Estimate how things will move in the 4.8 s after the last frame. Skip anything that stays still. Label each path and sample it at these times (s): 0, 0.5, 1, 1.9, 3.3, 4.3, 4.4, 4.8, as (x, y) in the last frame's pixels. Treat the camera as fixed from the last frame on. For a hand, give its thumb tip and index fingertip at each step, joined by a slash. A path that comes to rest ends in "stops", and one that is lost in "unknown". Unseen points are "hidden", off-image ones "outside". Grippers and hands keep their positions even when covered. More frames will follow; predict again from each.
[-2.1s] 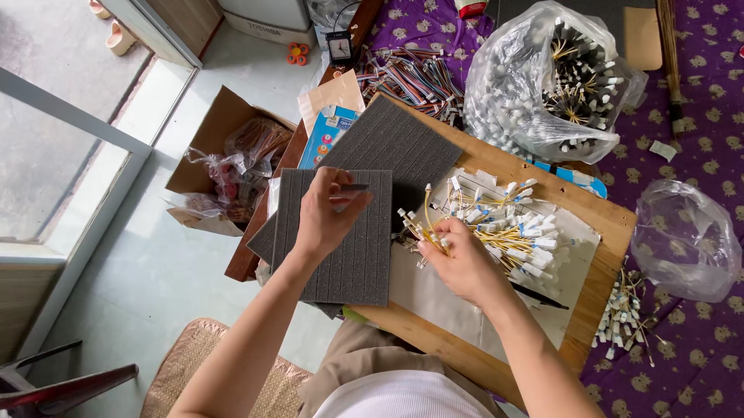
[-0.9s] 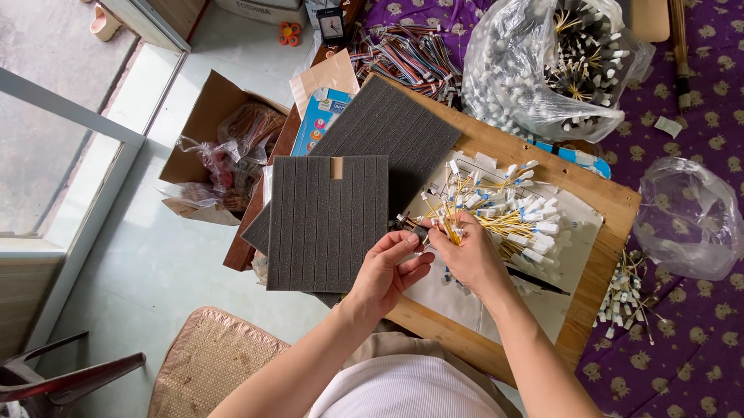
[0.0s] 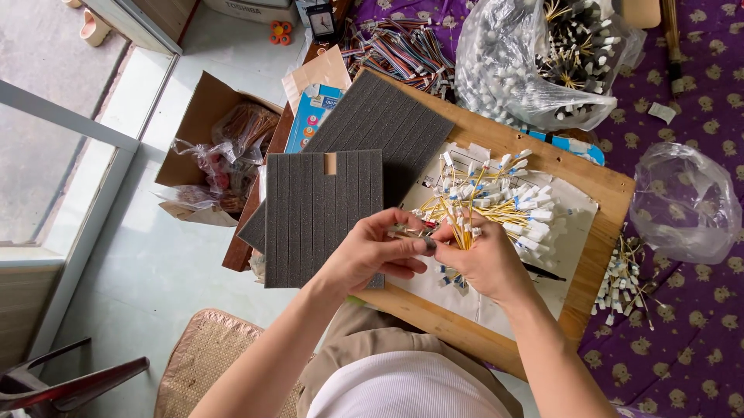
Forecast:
bunch of yellow wires with white connectors: (463, 236) (469, 235) (465, 238) (459, 248) (463, 247) (440, 220) (440, 225) (443, 226)
small gray foam strip: (428, 245) (420, 244) (419, 236) (412, 249) hidden (408, 235) (413, 244) (426, 260)
yellow wire with white connectors: (432, 242) hidden hidden (428, 249) (423, 254) (423, 236) (425, 240) (432, 256)
left hand: (426, 247)/(424, 230) (418, 258)/(426, 231) (410, 233)/(409, 209) (405, 234)/(411, 211) (418, 259)/(426, 229) (387, 201)/(389, 202) (391, 208)/(391, 211) (334, 198)/(330, 177)
right hand: (429, 245)/(432, 244) (430, 246)/(434, 241) (428, 238)/(434, 234) (427, 252)/(431, 250) (429, 250)/(427, 248) (412, 223)/(418, 221) (421, 231)/(432, 230) (431, 247)/(429, 229)

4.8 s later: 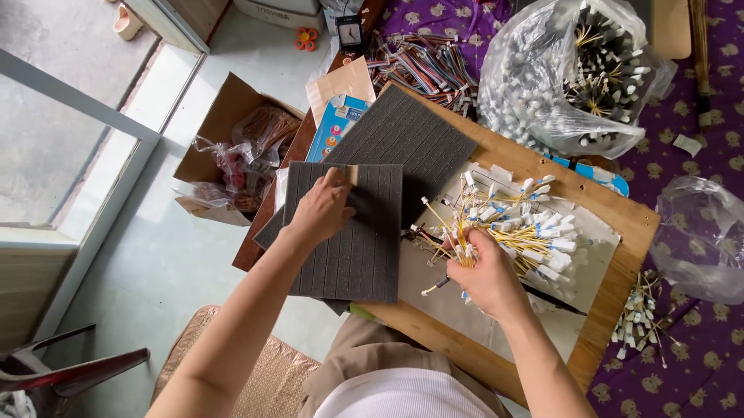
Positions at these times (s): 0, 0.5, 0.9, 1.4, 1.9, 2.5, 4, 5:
bunch of yellow wires with white connectors: (462, 250) (469, 247) (469, 250) (468, 251) (486, 253) (491, 266) (484, 260) (482, 268)
small gray foam strip: hidden (374, 209) (428, 249) (433, 249) (440, 248) (444, 250) (434, 256) (431, 266)
left hand: (352, 210)/(350, 189) (372, 205)/(360, 203) (421, 253)/(417, 254) (435, 241)/(427, 249) (433, 250)/(424, 281) (438, 259)/(441, 250) (411, 222)/(430, 241) (442, 275)/(452, 254)
right hand: (448, 270)/(446, 251) (451, 264)/(449, 239) (452, 264)/(447, 242) (450, 263)/(445, 244) (454, 254)/(456, 244) (454, 277)/(457, 265) (449, 275)/(451, 264) (440, 282)/(445, 278)

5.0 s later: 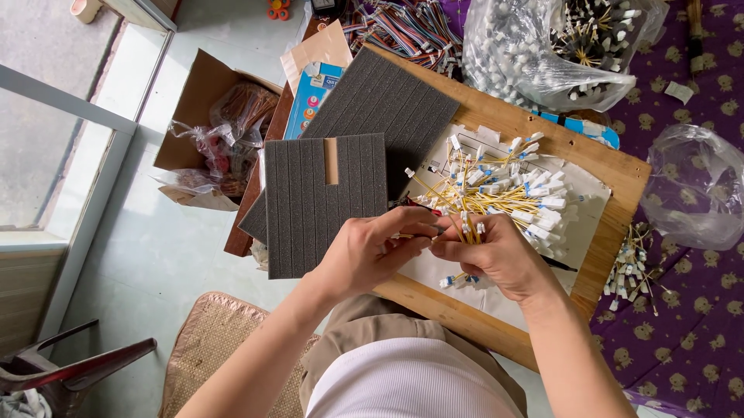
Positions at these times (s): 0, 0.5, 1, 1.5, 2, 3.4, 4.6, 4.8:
bunch of yellow wires with white connectors: (471, 232) (529, 232) (506, 261) (546, 243) (470, 225) (461, 230) (479, 229) (483, 234)
small gray foam strip: (419, 234) (419, 239) (422, 253) (426, 266) stops
small gray foam strip: hidden hidden hidden hidden hidden (374, 190) (428, 206) (428, 218)
yellow wire with white connectors: (435, 237) (448, 242) (447, 246) (450, 282) stops
left hand: (429, 242)/(438, 220) (409, 237)/(412, 234) (410, 213)/(414, 210) (425, 270)/(431, 251) (402, 192)/(406, 191) (372, 199)/(366, 204) (380, 190)/(423, 215) (399, 194)/(428, 211)
right hand: (429, 250)/(433, 245) (527, 205)/(484, 237) (489, 227)/(464, 223) (523, 235)/(501, 243) (438, 219)/(438, 217) (444, 227)/(435, 211) (444, 212)/(442, 208) (448, 225)/(448, 222)

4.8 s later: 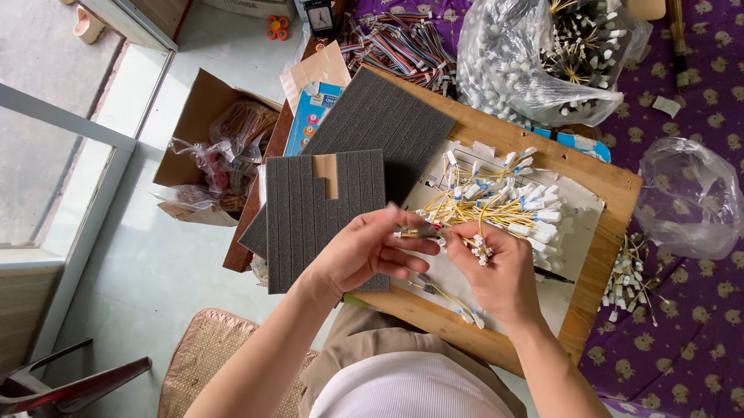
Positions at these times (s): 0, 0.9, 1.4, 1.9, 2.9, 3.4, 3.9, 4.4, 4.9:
bunch of yellow wires with white connectors: (479, 247) (485, 251) (501, 254) (456, 250) (451, 233) stops
small gray foam strip: (425, 232) (427, 242) (394, 246) (403, 252) (418, 263) (418, 263) (418, 263) (418, 263) hidden
small gray foam strip: hidden hidden hidden hidden hidden hidden (331, 160) (401, 228) (418, 228)
yellow wire with white connectors: (439, 236) (440, 240) (435, 251) (429, 268) (436, 268) (436, 268) (436, 268) (436, 268) hidden
left hand: (396, 209)/(425, 225) (425, 257)/(422, 193) (416, 246)/(408, 231) (424, 272)/(421, 263) (348, 168)/(340, 146) (349, 176)/(337, 155) (350, 176)/(325, 156) (399, 235)/(392, 229) (420, 229)/(409, 232)
right hand: (445, 238)/(445, 236) (448, 242)/(447, 246) (468, 248)/(466, 225) (420, 234)/(416, 261) (426, 231)/(427, 259) (427, 230)/(431, 259) (428, 231)/(431, 256) (424, 230)/(437, 260) (431, 233)/(444, 262)

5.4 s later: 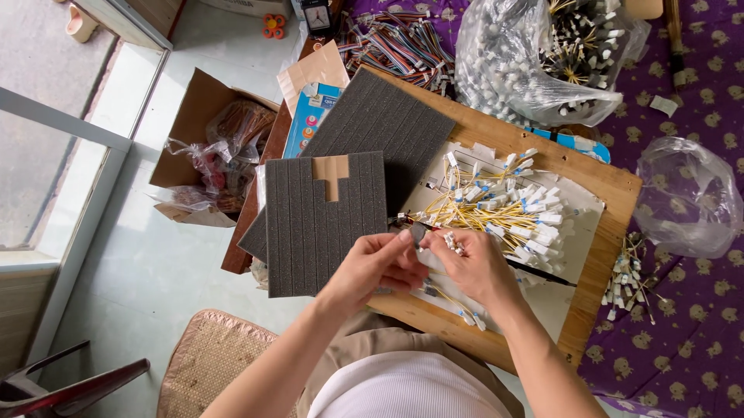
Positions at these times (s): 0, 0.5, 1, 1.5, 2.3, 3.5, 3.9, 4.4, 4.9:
bunch of yellow wires with white connectors: (452, 244) (442, 233) (469, 248) (474, 265) (478, 252) (502, 267) (535, 253) (494, 259) (465, 258)
small gray foam strip: (417, 232) (420, 231) (423, 231) (427, 239) (430, 246) (415, 253) hidden hidden hidden
yellow wire with white connectors: hidden hidden (430, 237) (434, 247) (443, 247) (449, 256) (452, 271) stops
left hand: (413, 231)/(417, 261) (401, 208)/(421, 235) (391, 203)/(427, 225) (422, 238)/(432, 229) (432, 258)/(436, 203) (431, 267)/(424, 208) (426, 262)/(421, 207) (448, 255)/(451, 236) (481, 270)/(470, 263)
right hand: (428, 235)/(427, 254) (425, 235)/(419, 245) (435, 243)/(454, 273) (438, 253)/(443, 280) (447, 247)/(445, 274) (470, 253)/(462, 260) (513, 246)/(503, 202) (465, 259)/(450, 245) (452, 296)/(481, 186)

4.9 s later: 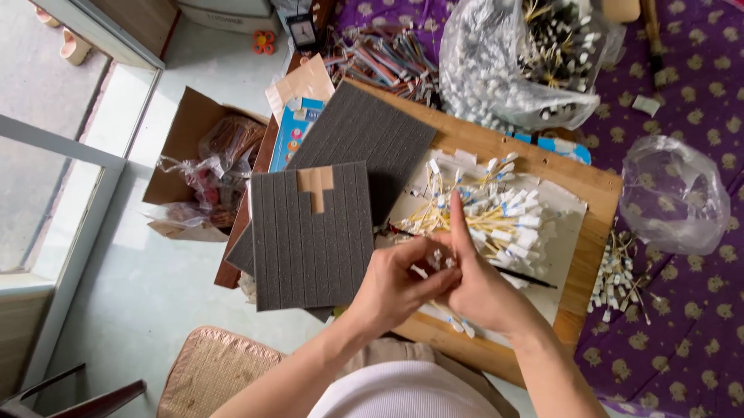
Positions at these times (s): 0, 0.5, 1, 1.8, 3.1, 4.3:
bunch of yellow wires with white connectors: (442, 262) (422, 227) (426, 224) (436, 231) (443, 232) (450, 236)
small gray foam strip: hidden hidden hidden (291, 189) (408, 236) (410, 244)
left hand: (456, 274)/(446, 267) (396, 222)/(395, 221) (384, 209)/(384, 213) (309, 218)/(301, 202) (400, 243)/(415, 268) (414, 259)/(407, 206)
right hand: (433, 301)/(455, 191) (411, 229)/(426, 265) (408, 227)/(411, 228) (414, 239)/(419, 235) (422, 238)/(424, 240) (424, 251)/(433, 266)

